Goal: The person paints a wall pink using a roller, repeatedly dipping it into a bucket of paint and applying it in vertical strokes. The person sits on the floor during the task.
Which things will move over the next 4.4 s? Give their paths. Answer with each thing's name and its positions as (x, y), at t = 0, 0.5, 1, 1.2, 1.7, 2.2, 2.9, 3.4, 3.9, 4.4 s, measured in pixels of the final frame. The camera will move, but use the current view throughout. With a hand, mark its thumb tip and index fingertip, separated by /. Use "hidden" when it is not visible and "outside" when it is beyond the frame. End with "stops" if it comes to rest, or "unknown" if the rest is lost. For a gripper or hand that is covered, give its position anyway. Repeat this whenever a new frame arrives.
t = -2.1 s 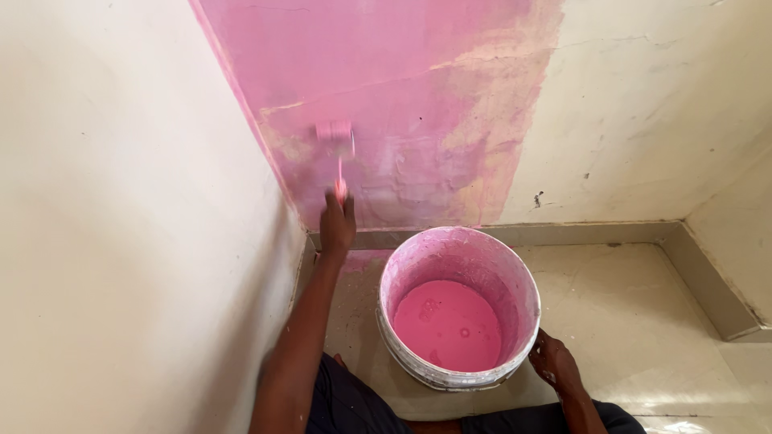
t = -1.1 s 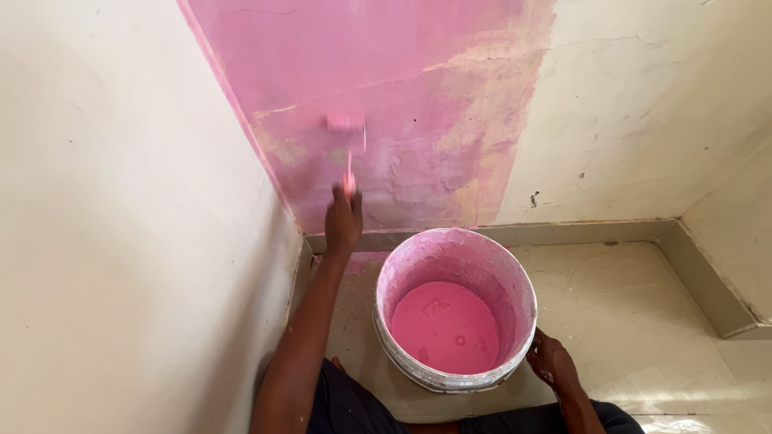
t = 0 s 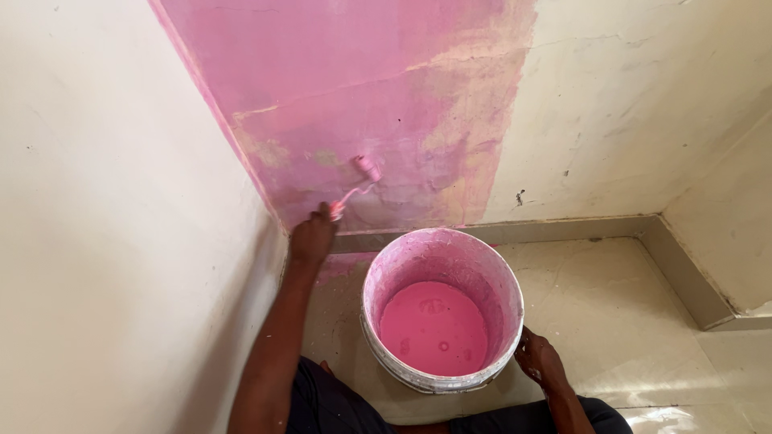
small paint roller with red handle: (353, 192) (375, 186) (447, 166) (400, 167) (449, 156) (402, 169) (427, 179) (445, 142) (442, 181) (443, 93)
white bucket of pink paint: (442, 310) (438, 309) (438, 312) (435, 311) (433, 312) stops
left hand: (339, 219)/(324, 210) (358, 211)/(345, 200) (422, 173)/(413, 174) (377, 182)/(365, 179) (422, 171)/(414, 170) (382, 194)/(370, 186) (427, 186)/(431, 201) (445, 155)/(458, 172) (440, 185)/(455, 204) (439, 107)/(457, 130)

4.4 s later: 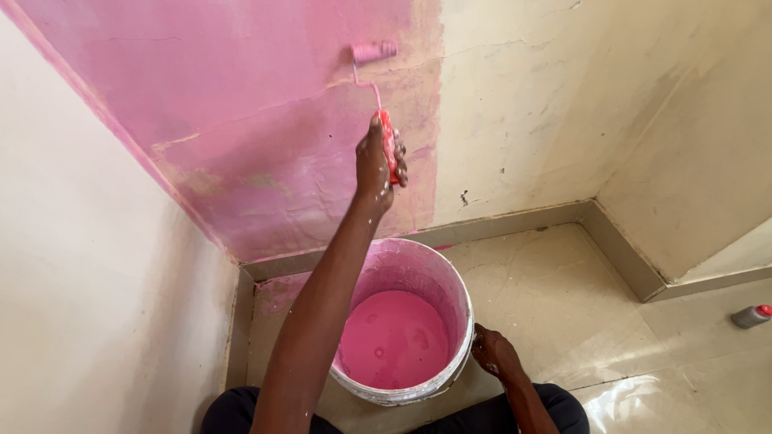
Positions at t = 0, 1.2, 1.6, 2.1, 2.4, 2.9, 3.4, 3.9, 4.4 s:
small paint roller with red handle: (379, 104) (437, 265) (432, 358) (413, 316) (436, 328) (410, 342) (430, 314) (463, 326) (465, 320)
white bucket of pink paint: (397, 321) (414, 319) (435, 319) (431, 325) (430, 326) (429, 325) (425, 327) stops
left hand: (376, 117)/(398, 138) (408, 294)/(416, 284) (360, 278)/(358, 272) (364, 287)/(359, 275) (362, 287)/(358, 276) (360, 287)/(355, 277) (356, 288)/(351, 278) stops
right hand: (471, 343)/(468, 320) (464, 313)/(479, 284) (458, 358)/(438, 338) (430, 318)/(425, 312) (475, 333)/(474, 331) (413, 349)/(414, 339) (463, 344)/(457, 311) (499, 374)/(497, 349) (497, 364)/(496, 339)

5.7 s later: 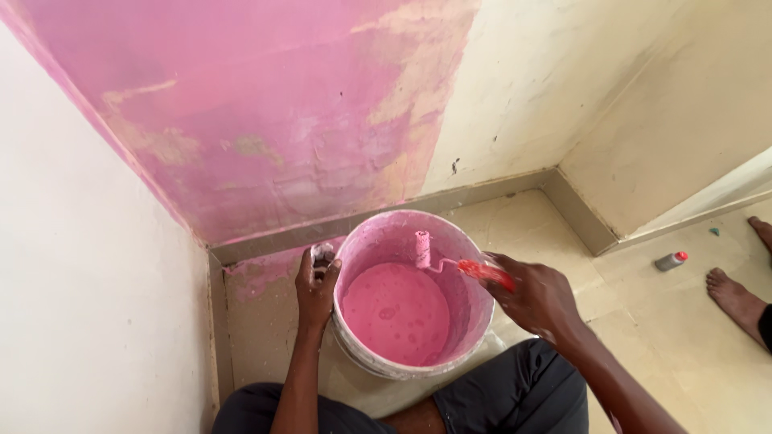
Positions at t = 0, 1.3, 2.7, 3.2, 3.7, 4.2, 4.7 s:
small paint roller with red handle: (455, 263) (432, 148) (431, 108) (421, 162) (425, 153) (420, 190) (415, 201)
right hand: (485, 284)/(490, 256) (440, 181)/(442, 185) (450, 137)/(439, 156) (425, 186)/(426, 200) (435, 181)/(444, 194) (435, 205)/(434, 205) (415, 197)/(422, 208)

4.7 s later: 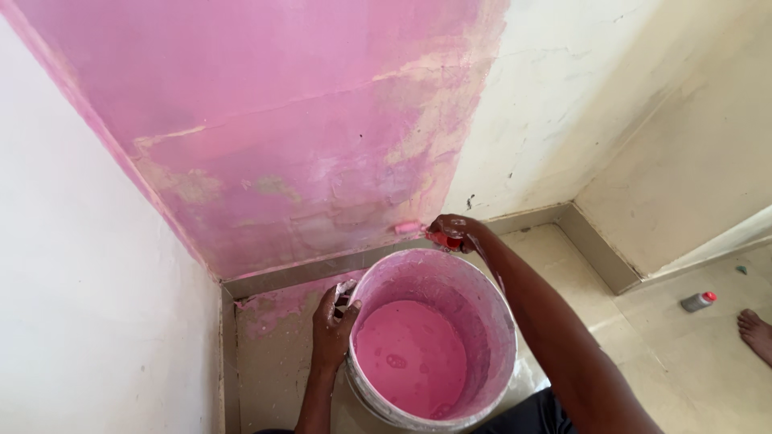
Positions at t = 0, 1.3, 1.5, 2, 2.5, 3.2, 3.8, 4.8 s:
small paint roller with red handle: (428, 234) (504, 62) (523, 18) (460, 188) (452, 247) (451, 242) (483, 99) (449, 17)

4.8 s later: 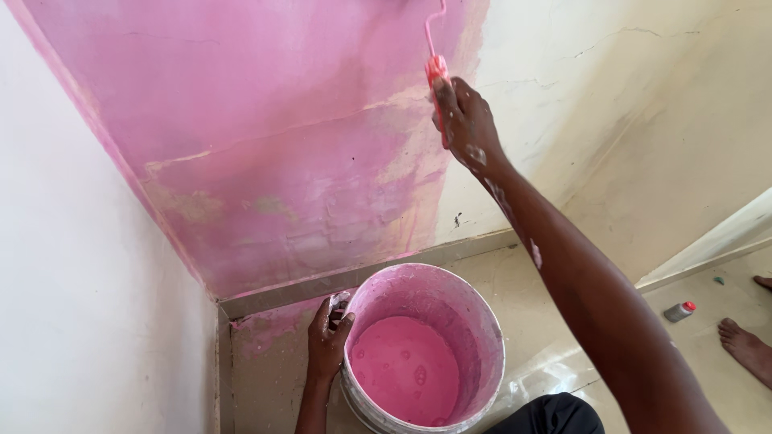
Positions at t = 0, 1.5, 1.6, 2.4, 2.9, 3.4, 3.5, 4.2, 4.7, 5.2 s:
small paint roller with red handle: (432, 53) hidden (559, 8) (448, 209) (458, 79) (438, 205) (438, 196) (217, 226) (407, 203) (423, 202)
right hand: (445, 86)/(437, 115) outside outside (456, 227)/(461, 241) (466, 104)/(455, 127) (448, 223)/(453, 237) (449, 218)/(461, 223) (252, 242)/(266, 223) (427, 223)/(440, 220) (438, 221)/(452, 215)

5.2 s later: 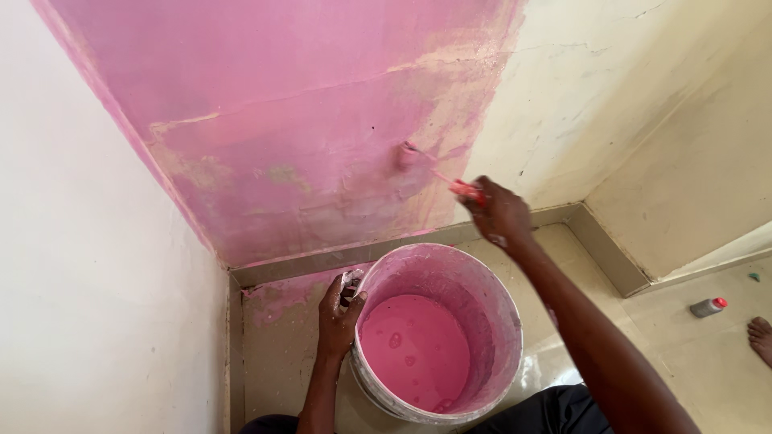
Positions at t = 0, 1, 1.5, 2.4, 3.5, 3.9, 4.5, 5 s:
small paint roller with red handle: (443, 177) (428, 170) (473, 173) (488, 181) (481, 168) (429, 165) (494, 171) (384, 203)
right hand: (458, 198)/(472, 193) (446, 193)/(460, 187) (483, 196)/(494, 191) (502, 200)/(514, 201) (493, 187)/(504, 184) (450, 184)/(460, 179) (489, 199)/(505, 195) (369, 227)/(373, 223)

